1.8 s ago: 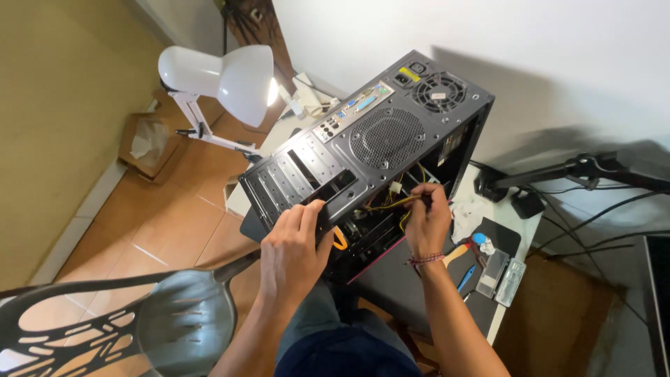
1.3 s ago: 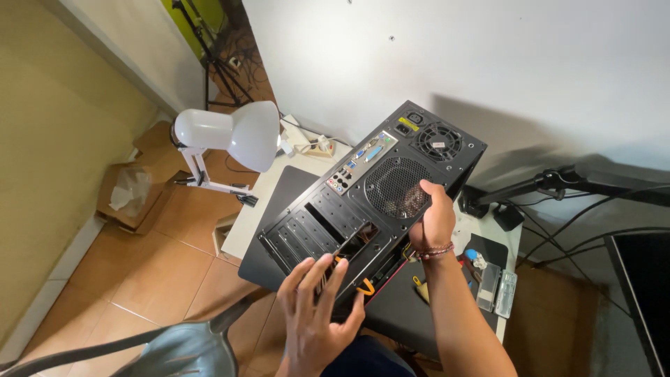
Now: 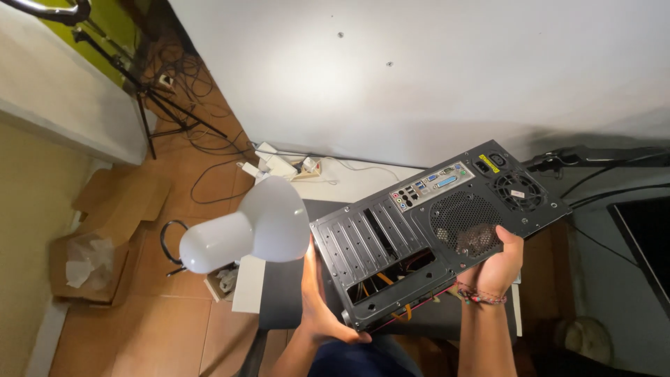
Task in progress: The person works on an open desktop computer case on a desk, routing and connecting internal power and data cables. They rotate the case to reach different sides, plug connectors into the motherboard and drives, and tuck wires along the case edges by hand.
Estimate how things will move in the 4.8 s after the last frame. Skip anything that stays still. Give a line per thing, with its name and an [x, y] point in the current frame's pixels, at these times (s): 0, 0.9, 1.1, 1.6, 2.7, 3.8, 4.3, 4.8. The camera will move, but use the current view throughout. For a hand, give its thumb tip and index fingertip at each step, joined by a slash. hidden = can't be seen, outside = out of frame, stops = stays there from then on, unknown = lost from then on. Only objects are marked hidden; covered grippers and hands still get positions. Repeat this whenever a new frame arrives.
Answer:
black computer case: [431, 236] [442, 203] [441, 198] [449, 191] [459, 204] stops
multicolored power cable bundle: [406, 309] [406, 309] [406, 309] [406, 309] [452, 240] [450, 222] [455, 222] [437, 213]
gray SATA data cable: hidden hidden hidden hidden hidden [359, 186] [387, 200] [397, 190]
left hand: [366, 334]/[316, 228] [368, 228]/[348, 168] [367, 212]/[350, 153] [370, 191]/[357, 134] [383, 265]/[379, 255] [371, 202]/[369, 207] [395, 236]/[388, 240] [405, 205]/[402, 199]
right hand: [505, 229]/[489, 229] [513, 198]/[496, 189] [505, 186]/[496, 189] [508, 174]/[495, 179] [447, 276]/[445, 269] [418, 247]/[415, 243] [423, 236]/[419, 228] [399, 217]/[396, 207]

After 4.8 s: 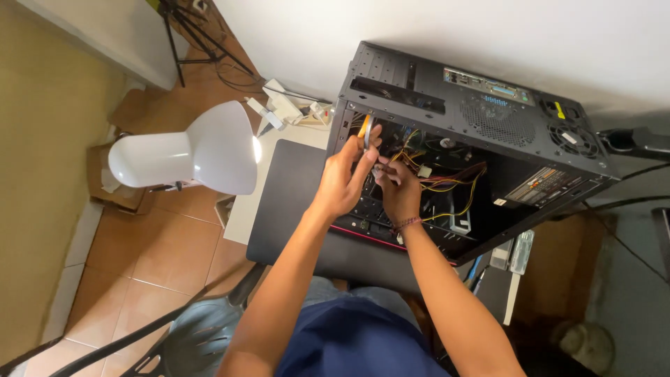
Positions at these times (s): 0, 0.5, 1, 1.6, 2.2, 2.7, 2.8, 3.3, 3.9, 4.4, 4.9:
multicolored power cable bundle: [406, 165] [384, 123] [373, 120] [356, 158] [340, 169] [365, 175] [363, 175] [360, 174] [400, 184] [416, 190] [422, 206]
gray SATA data cable: [367, 133] [351, 123] [351, 125] [356, 143] [355, 144] [358, 144] [358, 144] [347, 154] [334, 156] hidden hidden
white desk lamp: [194, 155] [194, 155] [194, 155] [194, 155] [194, 155] [194, 155] [194, 155] [194, 155] [194, 155] [194, 155] [253, 205]
left hand: [373, 152]/[373, 146] [348, 141]/[354, 124] [333, 141]/[334, 144] [351, 162]/[324, 151] [349, 166]/[330, 155] [347, 167]/[336, 143] [347, 168]/[337, 141] [331, 167]/[327, 149] [330, 172]/[321, 166] [303, 200]/[294, 190] [214, 215]/[244, 212]
right hand: [380, 172]/[379, 160] [385, 169]/[389, 149] [373, 167]/[376, 158] [386, 160]/[387, 152] [375, 159]/[372, 161] [386, 172]/[387, 162] [387, 163]/[386, 157] [383, 165]/[381, 160] [382, 158]/[377, 154] [378, 151]/[375, 151] [374, 158]/[369, 157]

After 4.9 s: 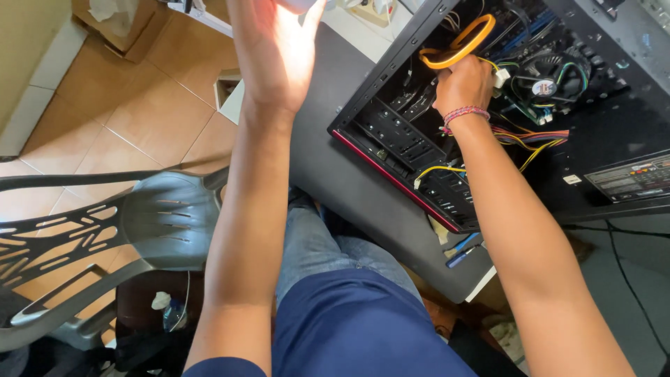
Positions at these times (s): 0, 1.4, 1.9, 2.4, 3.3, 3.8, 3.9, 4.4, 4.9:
multicolored power cable bundle: [498, 115] [500, 102] [514, 91] [509, 122] [498, 85] [501, 74] [499, 77] [492, 83] [488, 87]
white desk lamp: [298, 5] outside stops
left hand: outside/[280, 15] [362, 102]/[376, 58] [395, 72]/[399, 17] [416, 127]/[417, 111] [424, 86]/[421, 81] [424, 84]/[420, 79] [425, 83]/[421, 78] [423, 86]/[419, 80] [417, 85]/[414, 79]
right hand: [441, 63]/[435, 61] [445, 61]/[440, 74] [447, 74]/[446, 73] [500, 140]/[494, 139] [451, 66]/[448, 60] [451, 51]/[454, 46] [451, 52]/[452, 48] [445, 60]/[447, 49] [442, 67]/[442, 60]

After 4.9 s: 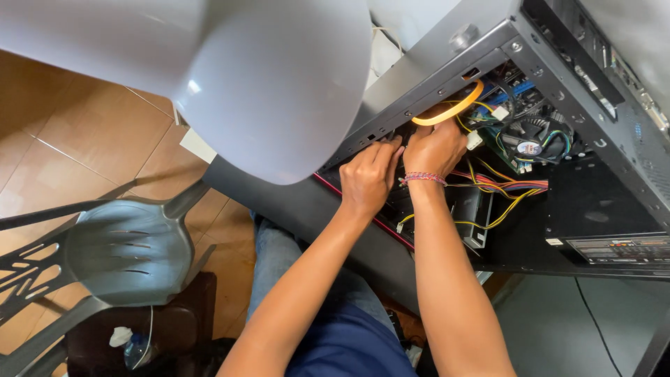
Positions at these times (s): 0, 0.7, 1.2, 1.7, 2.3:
multicolored power cable bundle: [473, 147] [472, 150] [470, 150] [466, 155] [448, 146]
left hand: [399, 146]/[396, 140] [403, 150]/[400, 137] [402, 153]/[402, 144] [406, 156]/[404, 140] [429, 171]/[428, 156]
right hand: [425, 119]/[426, 110] [428, 118]/[433, 112] [421, 121]/[427, 121] [432, 152]/[440, 143] [440, 170]/[439, 161]

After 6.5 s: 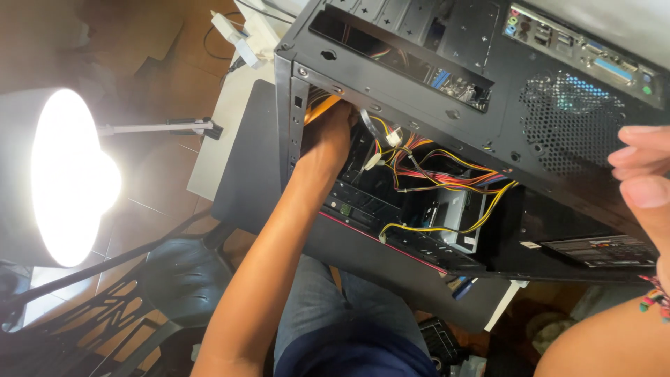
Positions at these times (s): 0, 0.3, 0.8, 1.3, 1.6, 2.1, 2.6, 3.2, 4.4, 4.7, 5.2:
gray SATA data cable: [371, 126] [371, 126] [371, 126] [371, 126] [371, 126] [356, 141] [391, 168] [361, 192] [355, 196] [335, 145] [379, 119]
orange SATA data cable: [322, 107] [324, 102] [327, 88] [328, 63] stops
left hand: [348, 98]/[354, 112] [348, 112]/[355, 113] [359, 125]/[342, 109] [349, 109]/[335, 90] [351, 109]/[351, 95] [359, 132]/[374, 137] [399, 191]/[399, 172] [395, 219]/[395, 211] [333, 171]/[343, 177] [315, 155]/[326, 154] [257, 145]/[249, 133]

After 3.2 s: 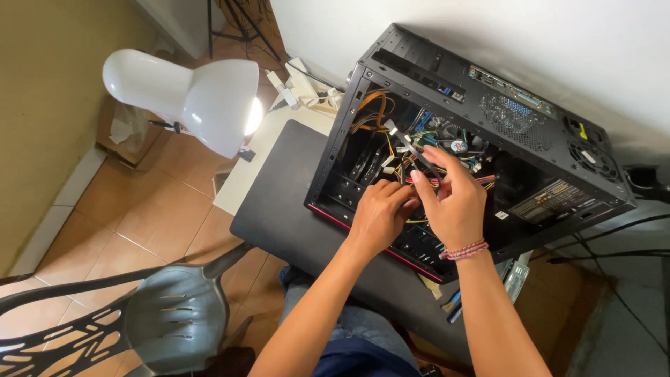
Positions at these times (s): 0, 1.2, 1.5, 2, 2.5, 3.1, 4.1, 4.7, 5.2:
gray SATA data cable: [414, 152] [394, 177] [388, 139] [405, 137] [407, 136] [407, 154] [393, 154] [393, 152] [378, 131]
left hand: [415, 201]/[415, 194] [363, 179]/[369, 185] [352, 166]/[358, 168] [310, 157]/[303, 149] [282, 165]/[277, 159] [238, 186]/[235, 180] [299, 159]/[295, 153] [313, 165]/[308, 158] [312, 173]/[306, 167]
right hand: [420, 170]/[431, 152] [372, 193]/[379, 184] [372, 151]/[376, 148] [374, 136]/[370, 139] [379, 142]/[371, 148] [370, 151]/[381, 152] [367, 147]/[374, 150] [370, 146]/[378, 150] [339, 162]/[342, 160]

